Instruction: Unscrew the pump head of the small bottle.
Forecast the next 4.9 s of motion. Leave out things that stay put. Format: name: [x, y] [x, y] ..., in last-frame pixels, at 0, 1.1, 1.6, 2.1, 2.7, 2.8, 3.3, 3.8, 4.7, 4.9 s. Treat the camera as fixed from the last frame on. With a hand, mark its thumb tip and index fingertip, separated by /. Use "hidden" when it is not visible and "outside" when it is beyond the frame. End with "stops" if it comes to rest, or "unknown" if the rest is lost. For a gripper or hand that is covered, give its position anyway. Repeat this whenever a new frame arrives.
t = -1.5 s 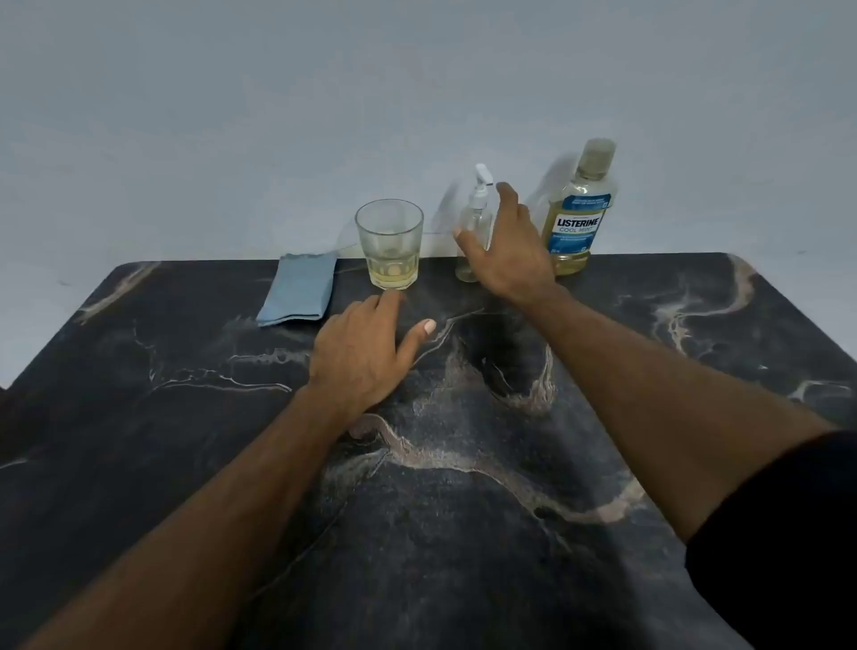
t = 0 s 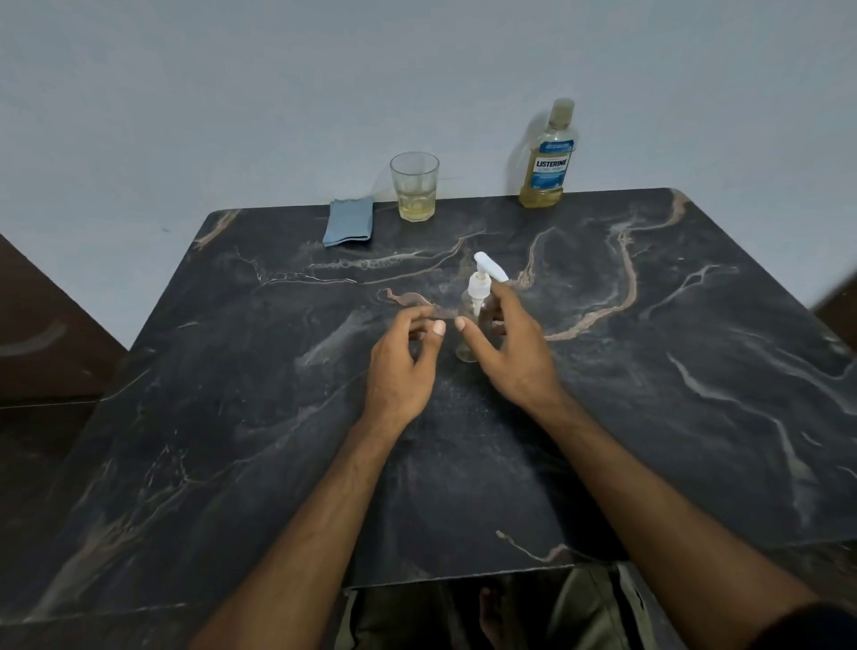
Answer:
left hand: [439, 322]/[437, 307] [501, 286]/[477, 280] [474, 284]/[488, 272] [466, 285]/[483, 270] [482, 286]/[479, 270] [488, 291]/[475, 270] [482, 285]/[479, 269] [481, 287]/[483, 270] [483, 293]/[478, 273] [466, 284]/[484, 273]

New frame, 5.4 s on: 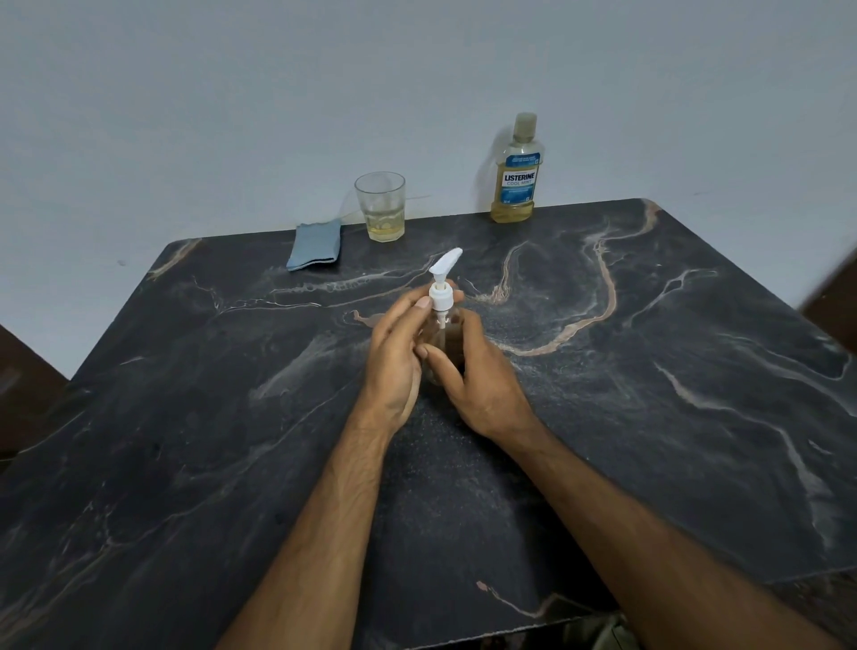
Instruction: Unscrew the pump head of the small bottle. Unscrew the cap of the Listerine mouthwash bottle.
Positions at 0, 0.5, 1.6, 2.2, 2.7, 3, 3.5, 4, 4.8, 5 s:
white pump head with tube: [442, 293] [440, 292] [424, 229] [341, 300] [354, 327] [354, 326] [354, 328] [353, 328] [361, 337] [361, 337]
left hand: [425, 302]/[450, 287] [442, 304]/[446, 283] [443, 248]/[411, 216] [360, 303]/[336, 292] [371, 327]/[352, 321] [369, 322]/[351, 318] [369, 327]/[346, 317] [369, 322]/[336, 306] [435, 238]/[410, 212] [451, 215]/[426, 189]
right hand: [423, 345]/[441, 314] [424, 346]/[441, 312] [422, 344]/[438, 314] [421, 347]/[437, 316] [416, 357]/[439, 314] [417, 361]/[440, 315] [412, 364]/[440, 310] [408, 367]/[443, 307] [508, 241]/[531, 221] [505, 198]/[541, 169]

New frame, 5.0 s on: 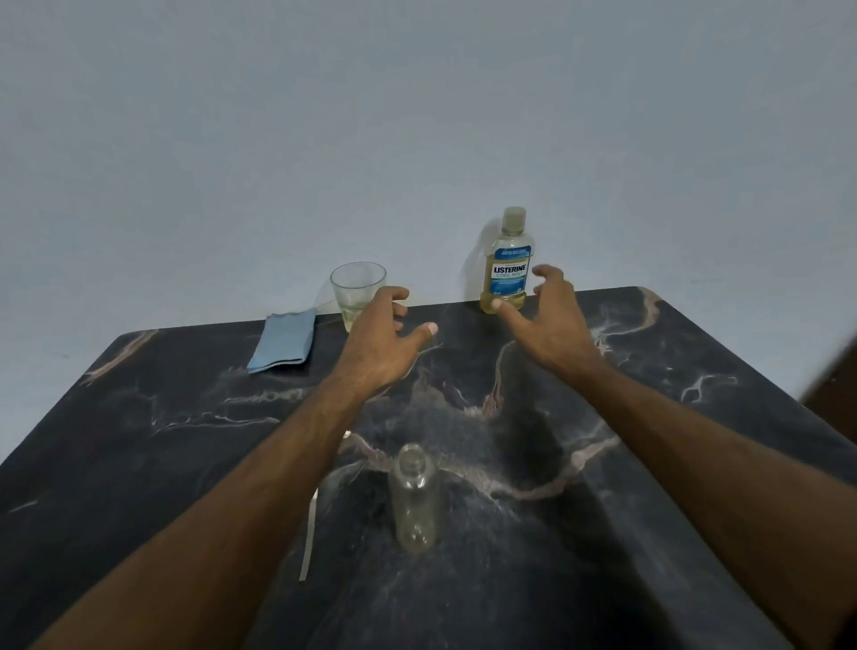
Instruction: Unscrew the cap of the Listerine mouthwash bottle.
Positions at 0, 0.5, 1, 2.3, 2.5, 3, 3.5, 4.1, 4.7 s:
Listerine mouthwash bottle: [508, 271] [504, 273] [523, 279] [594, 559] [585, 558] [574, 553] [573, 558] [579, 561] [582, 564]
translucent mouthwash cap: [514, 220] [512, 221] [538, 222] [656, 529] [637, 506] [699, 592] [700, 591] [723, 611] [737, 624]
left hand: [434, 321]/[406, 290] [445, 321]/[423, 289] [449, 303]/[427, 272] [617, 614]/[592, 540] [628, 630]/[605, 583] [627, 631]/[585, 560] [622, 633]/[592, 578] [629, 647]/[590, 566] outside/[592, 561]
right hand: [496, 300]/[533, 267] [479, 258]/[523, 228] [500, 265]/[537, 234] [571, 632]/[611, 499] [604, 603]/[625, 484] [546, 488]/[570, 485] [548, 472]/[586, 464] [553, 532]/[570, 525] [624, 571]/[592, 477]

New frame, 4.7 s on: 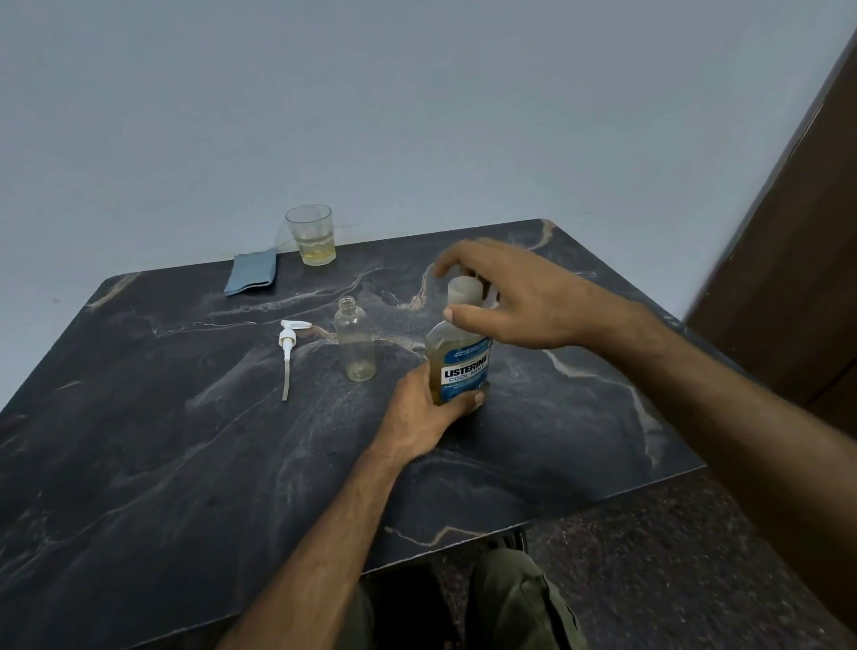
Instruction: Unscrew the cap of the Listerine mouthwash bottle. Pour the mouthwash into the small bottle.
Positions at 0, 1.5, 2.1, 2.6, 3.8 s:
translucent mouthwash cap: [465, 292] [465, 289] [542, 245] [531, 321] [531, 327]
left hand: [484, 395]/[467, 363] [484, 394]/[468, 362] [482, 397]/[467, 367] [481, 396]/[466, 367] [482, 414]/[464, 364]
right hand: [442, 308]/[436, 278] [438, 310]/[446, 283] [519, 248]/[530, 227] [520, 323]/[537, 303] [483, 393]/[481, 334]

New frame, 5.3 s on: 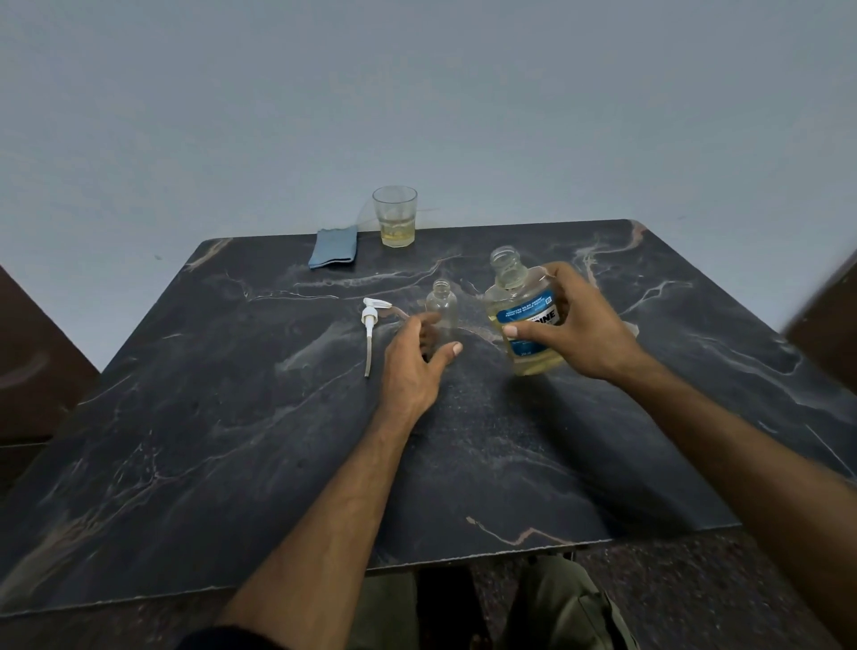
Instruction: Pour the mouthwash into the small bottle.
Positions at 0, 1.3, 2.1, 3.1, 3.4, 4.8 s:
Listerine mouthwash bottle: [525, 315] [508, 265] [501, 266] [508, 255] [508, 251] [512, 245]
right hand: [507, 326]/[527, 280] [506, 292]/[505, 240] [503, 291]/[498, 239] [512, 275]/[505, 227] [514, 271]/[505, 224] [517, 262]/[507, 214]

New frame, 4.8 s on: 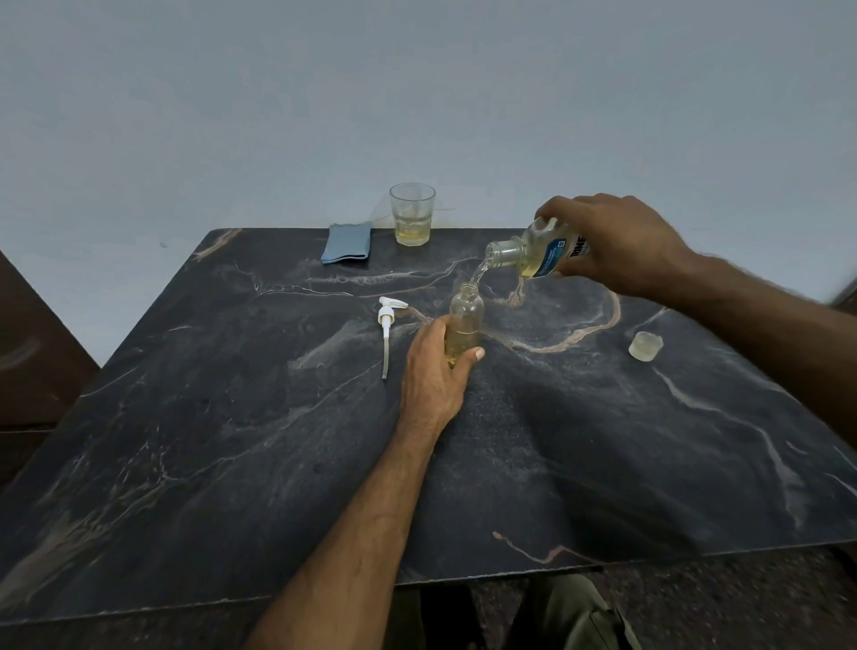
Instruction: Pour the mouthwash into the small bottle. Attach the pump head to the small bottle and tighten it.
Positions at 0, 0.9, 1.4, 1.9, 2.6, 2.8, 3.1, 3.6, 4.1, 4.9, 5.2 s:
white pump head with tube: [386, 318] [386, 318] [386, 318] [386, 318] [386, 318] [386, 318] [386, 318] [386, 318] [387, 311] [458, 140] [467, 199]
Listerine mouthwash bottle: [546, 249] [536, 259] [551, 292] [570, 302] [577, 305] stops
left hand: [481, 347]/[461, 324] [482, 346]/[462, 327] [482, 346]/[459, 324] [482, 349]/[459, 327] [482, 349]/[457, 323] [487, 353]/[455, 318] [457, 351]/[443, 308] [399, 290]/[394, 277] [409, 301]/[377, 305] [470, 140]/[452, 129] [480, 196]/[461, 182]
right hand: [549, 268]/[541, 218] [540, 277]/[531, 225] [532, 294]/[556, 254] [554, 304]/[576, 274] [575, 322]/[624, 294] [551, 352]/[574, 342] [470, 357]/[502, 318] [453, 351]/[481, 312] [449, 346]/[471, 314] stops

